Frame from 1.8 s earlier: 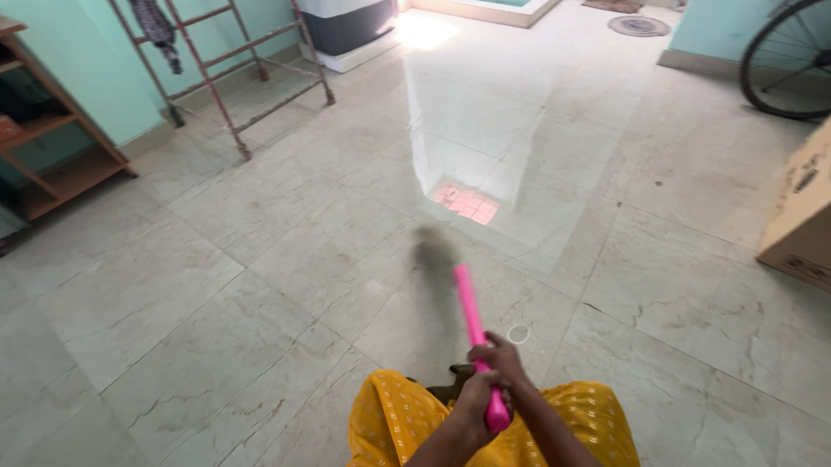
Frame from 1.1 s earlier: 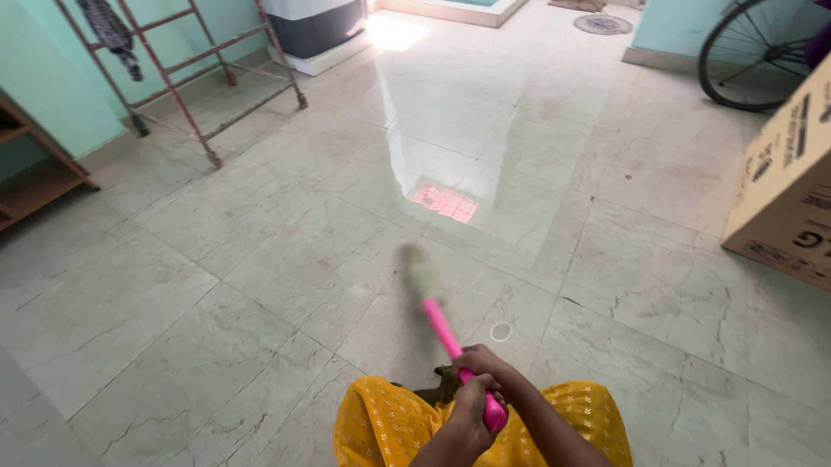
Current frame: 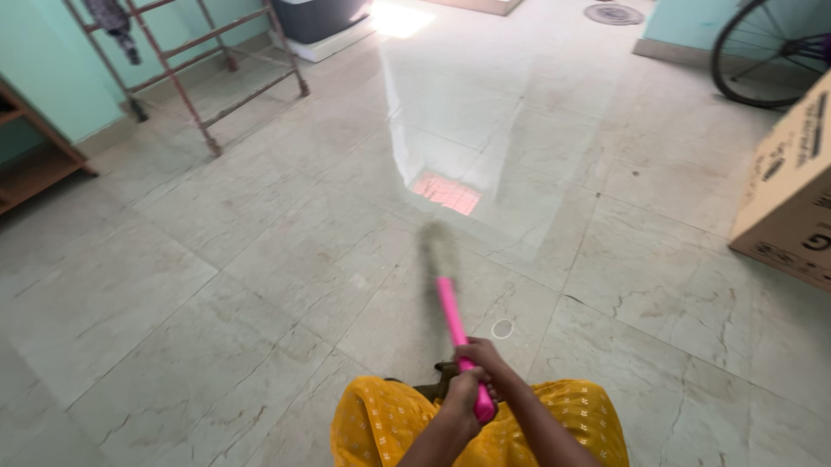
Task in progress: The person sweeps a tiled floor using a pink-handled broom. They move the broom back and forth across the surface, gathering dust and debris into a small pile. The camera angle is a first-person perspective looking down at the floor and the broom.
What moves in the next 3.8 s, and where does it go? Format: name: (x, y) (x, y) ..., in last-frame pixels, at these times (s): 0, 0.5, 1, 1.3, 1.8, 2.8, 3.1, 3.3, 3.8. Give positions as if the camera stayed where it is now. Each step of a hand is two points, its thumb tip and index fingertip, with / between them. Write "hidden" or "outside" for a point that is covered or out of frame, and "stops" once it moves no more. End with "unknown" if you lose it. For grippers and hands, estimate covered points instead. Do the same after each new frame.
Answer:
pink-handled grass broom: (451, 305) (471, 294) (511, 333) (418, 330) (533, 283) (492, 288) (544, 323) (481, 332) (440, 303)
left hand: (485, 370)/(486, 374) (502, 379)/(502, 377) (534, 397)/(532, 401) (496, 389)/(495, 391) (528, 346)/(526, 346) (504, 378)/(505, 382) (532, 385)/(530, 388) (504, 414)/(503, 416) (483, 399)/(472, 390)
right hand: (458, 354)/(457, 354) (476, 352)/(483, 330) (507, 375)/(506, 376) (451, 373)/(445, 362) (512, 320)/(511, 324) (482, 346)/(489, 329) (519, 357)/(518, 361) (475, 389)/(475, 381) (449, 361)/(455, 340)

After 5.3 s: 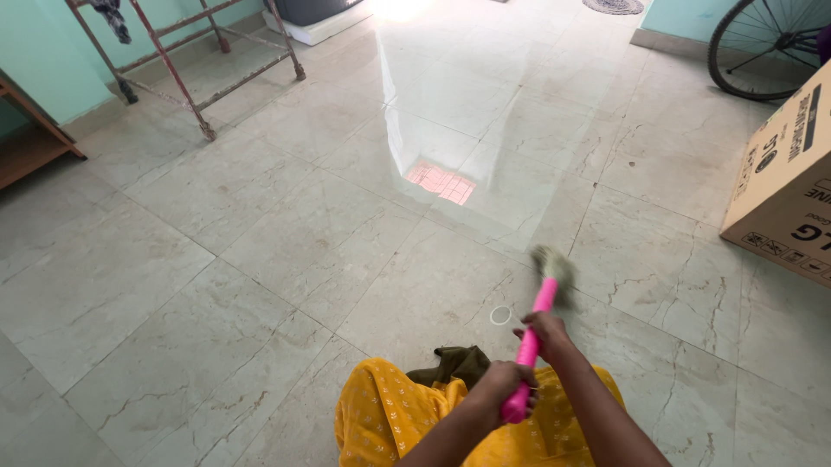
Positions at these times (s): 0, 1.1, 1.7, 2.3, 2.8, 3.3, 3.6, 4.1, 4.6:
pink-handled grass broom: (541, 305) (512, 279) (394, 280) (544, 301) (424, 319) (503, 267) (561, 291) (400, 301) (532, 284)
left hand: (532, 380)/(531, 381) (502, 322)/(504, 331) (466, 346)/(457, 349) (533, 362)/(532, 367) (493, 373)/(488, 376) (522, 355)/(525, 361) (539, 338)/(540, 339) (467, 351)/(468, 354) (522, 359)/(522, 363)
right hand: (524, 318)/(529, 323) (489, 308)/(488, 312) (424, 331)/(425, 315) (520, 336)/(520, 342) (448, 362)/(447, 359) (496, 319)/(498, 313) (532, 316)/(534, 325) (423, 340)/(423, 337) (509, 323)/(509, 326)

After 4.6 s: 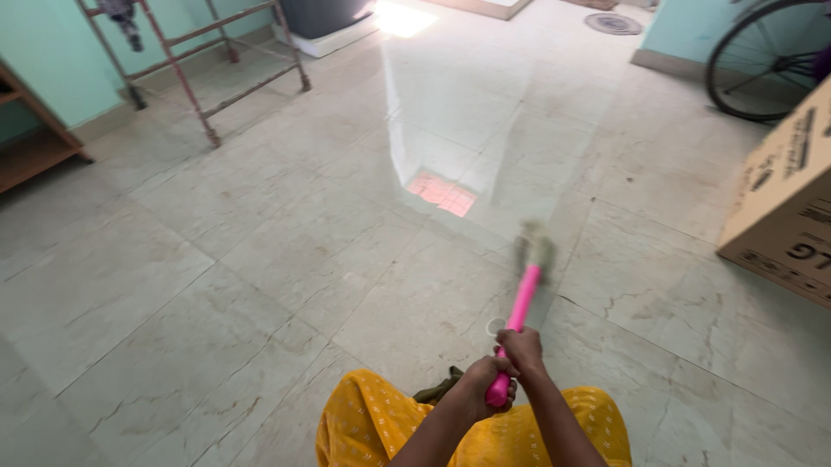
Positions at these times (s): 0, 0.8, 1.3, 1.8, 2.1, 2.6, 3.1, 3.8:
pink-handled grass broom: (523, 296) (411, 313) (535, 268) (436, 264) (431, 241) (521, 245) (394, 219) (545, 282)
left hand: (512, 370)/(512, 373) (477, 372)/(476, 373) (519, 344)/(521, 348) (476, 347)/(477, 350) (472, 331)/(465, 320) (501, 310)/(502, 314) (440, 270)/(443, 271) (527, 365)/(528, 367)
right hand: (501, 334)/(500, 337) (431, 354)/(432, 356) (511, 315)/(514, 313) (451, 333)/(459, 310) (448, 307)/(459, 286) (501, 294)/(503, 291) (414, 264)/(414, 254) (522, 333)/(528, 331)

